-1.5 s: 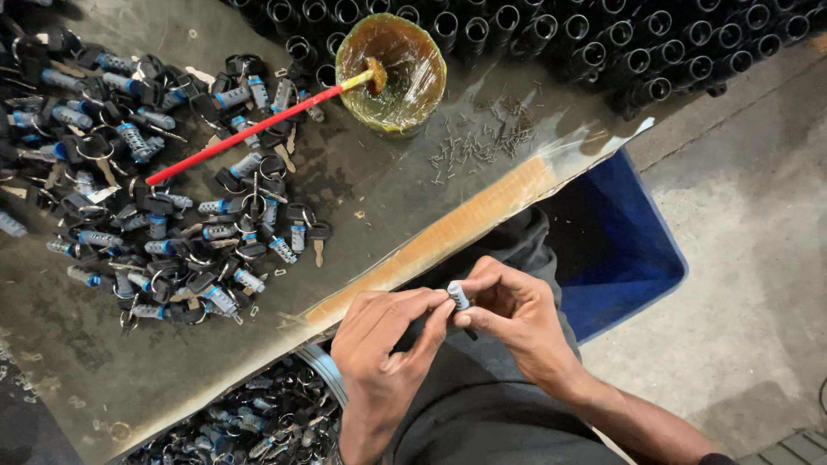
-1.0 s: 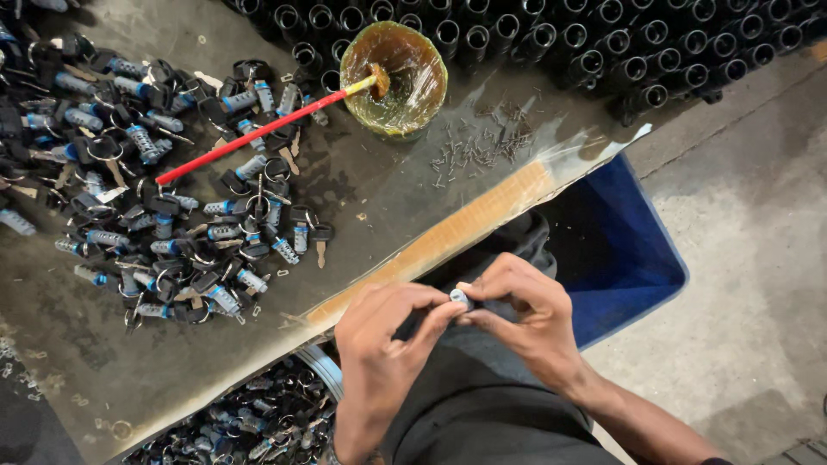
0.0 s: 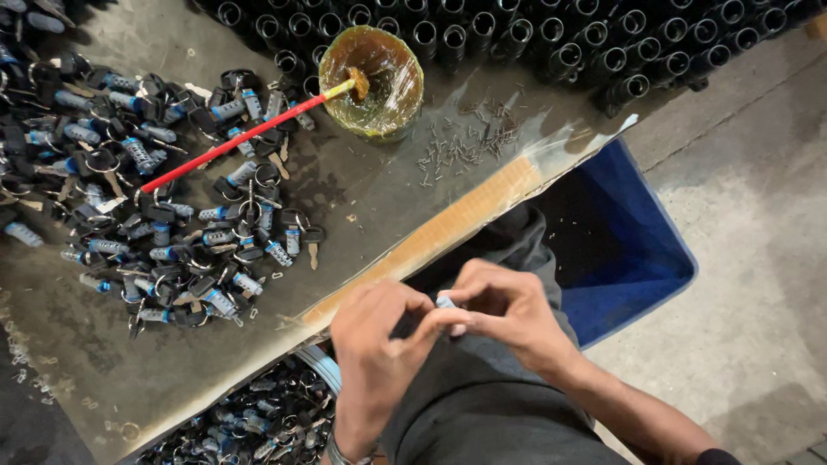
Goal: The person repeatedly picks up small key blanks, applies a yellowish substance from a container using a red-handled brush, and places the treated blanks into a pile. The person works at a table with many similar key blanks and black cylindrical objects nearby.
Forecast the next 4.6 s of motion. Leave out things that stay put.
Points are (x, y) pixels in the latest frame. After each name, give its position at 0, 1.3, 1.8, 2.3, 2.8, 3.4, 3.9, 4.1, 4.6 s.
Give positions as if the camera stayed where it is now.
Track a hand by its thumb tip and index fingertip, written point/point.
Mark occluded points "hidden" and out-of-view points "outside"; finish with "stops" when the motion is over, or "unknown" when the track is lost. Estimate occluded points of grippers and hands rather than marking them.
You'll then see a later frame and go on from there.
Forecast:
red-handled brush: (253, 132) (307, 288) (321, 291) (237, 242) (231, 125) stops
silver-blue lock cylinder with key: (446, 305) (446, 268) (447, 276) (429, 287) (294, 398) hidden hidden hidden hidden
silver-blue lock cylinder with key: (292, 240) (292, 240) (292, 240) (292, 240) (292, 240) (306, 267) (453, 306) (467, 297) (451, 287)
left hand: (460, 309)/(424, 310) (256, 305)/(268, 284) (281, 297)/(289, 292) (193, 254)/(208, 260) (227, 244)/(210, 235) (315, 283)/(292, 263) (403, 234)/(406, 209) (413, 215)/(418, 181) (416, 252)/(400, 220)
right hand: (456, 324)/(452, 302) (456, 282)/(456, 274) (457, 283)/(455, 273) (440, 301)/(437, 287) (337, 416)/(303, 385) (403, 312)/(396, 274) (443, 316)/(438, 309) (460, 309)/(455, 302) (465, 289)/(435, 293)

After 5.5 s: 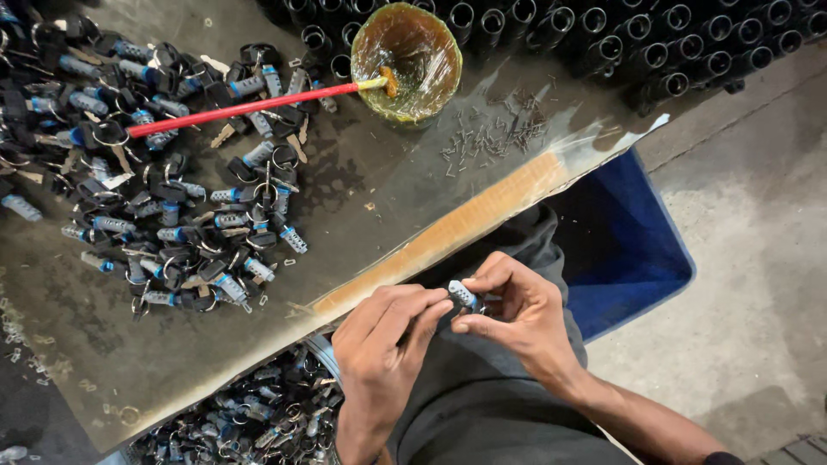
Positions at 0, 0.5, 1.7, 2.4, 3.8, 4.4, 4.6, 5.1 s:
red-handled brush: (260, 106) (260, 106) (246, 103) (329, 292) (333, 288) (333, 283) (354, 267) (304, 272)
silver-blue lock cylinder with key: (463, 296) (462, 295) (472, 282) (459, 270) stops
left hand: (445, 304)/(434, 294) (447, 304)/(436, 292) (233, 78)/(243, 73) (300, 298)/(302, 286) (307, 293)/(310, 283) (295, 289)/(303, 278) (319, 269)/(324, 263) (262, 302)/(284, 276)
right hand: (460, 325)/(471, 289) (457, 322)/(473, 290) (468, 291)/(457, 285) (478, 274)/(467, 270) (475, 275)/(468, 271) (482, 270)/(472, 268) stops

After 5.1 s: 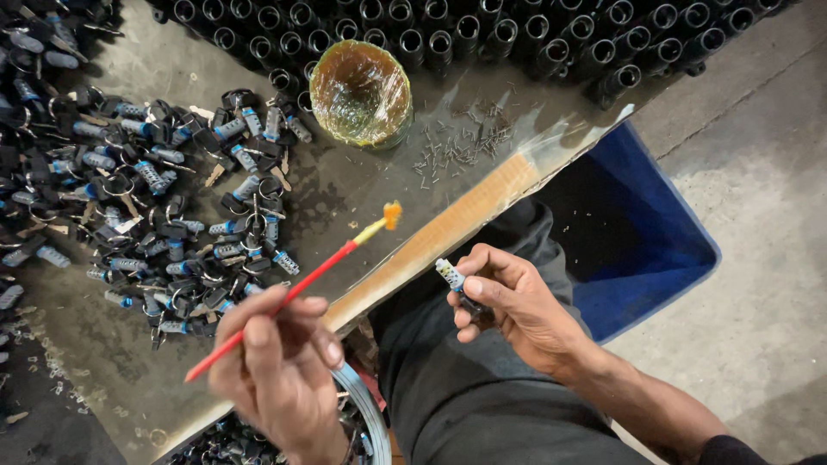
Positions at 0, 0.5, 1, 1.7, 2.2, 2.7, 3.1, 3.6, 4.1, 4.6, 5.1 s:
red-handled brush: (293, 292) (379, 318) (407, 308) (384, 322) (393, 316) (324, 345) (348, 376) (348, 372) (286, 168) (304, 150) (304, 150)
silver-blue lock cylinder with key: (451, 275) (450, 289) (453, 293) (446, 288) (446, 287) (445, 286) (449, 287) (448, 286) (435, 285) (273, 429) hidden
silver-blue lock cylinder with key: (286, 262) (286, 262) (286, 262) (286, 262) (286, 262) (286, 262) (286, 262) (286, 262) (286, 262) (286, 262) (340, 284)
left hand: (255, 324)/(276, 297) (411, 364)/(400, 344) (423, 346)/(422, 326) (399, 348)/(401, 337) (408, 331)/(409, 325) (307, 421)/(328, 355) (312, 418)/(340, 386) (317, 404)/(338, 379) (282, 189)/(247, 135) (171, 415)/(141, 398) (300, 246)/(279, 233)
right hand: (471, 281)/(465, 277) (472, 292)/(468, 292) (468, 294)/(466, 291) (465, 294)/(464, 291) (464, 292)/(462, 289) (463, 291)/(461, 288) (463, 288)/(461, 286) (462, 285)/(460, 285) (455, 291)/(439, 281) (328, 451)/(294, 426) (388, 376)/(368, 359)

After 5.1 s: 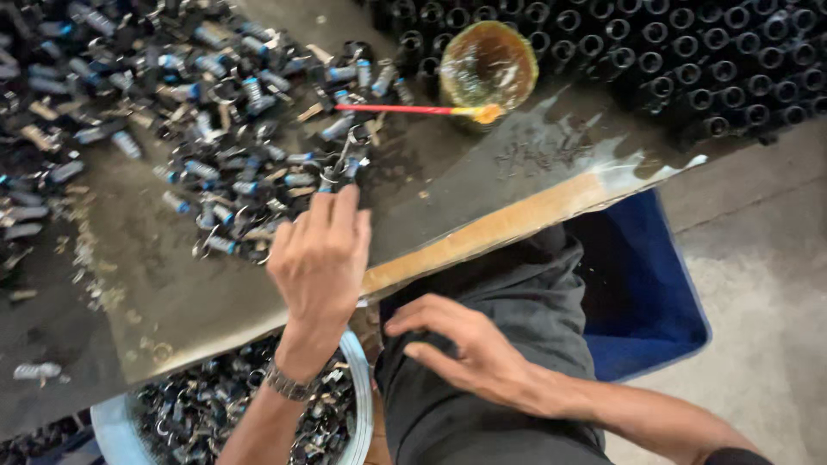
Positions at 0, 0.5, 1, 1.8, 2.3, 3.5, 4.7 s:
red-handled brush: (416, 110) (416, 110) (416, 110) (394, 128) (383, 76) (376, 59) (376, 59)
silver-blue lock cylinder with key: (400, 250) (452, 285) (513, 291) (499, 292) (493, 291) (513, 283) (492, 270)
left hand: (363, 209)/(349, 190) (457, 294)/(457, 261) (497, 209)/(506, 180) (359, 133)/(365, 118) (346, 91)/(361, 58) (468, 268)/(474, 252) (473, 284)/(469, 272)
right hand: (411, 355)/(397, 332) (443, 294)/(438, 261) (523, 295)/(496, 304) (503, 297)/(483, 302) (498, 294)/(476, 298) (526, 292)/(500, 278) (507, 282)/(492, 276)

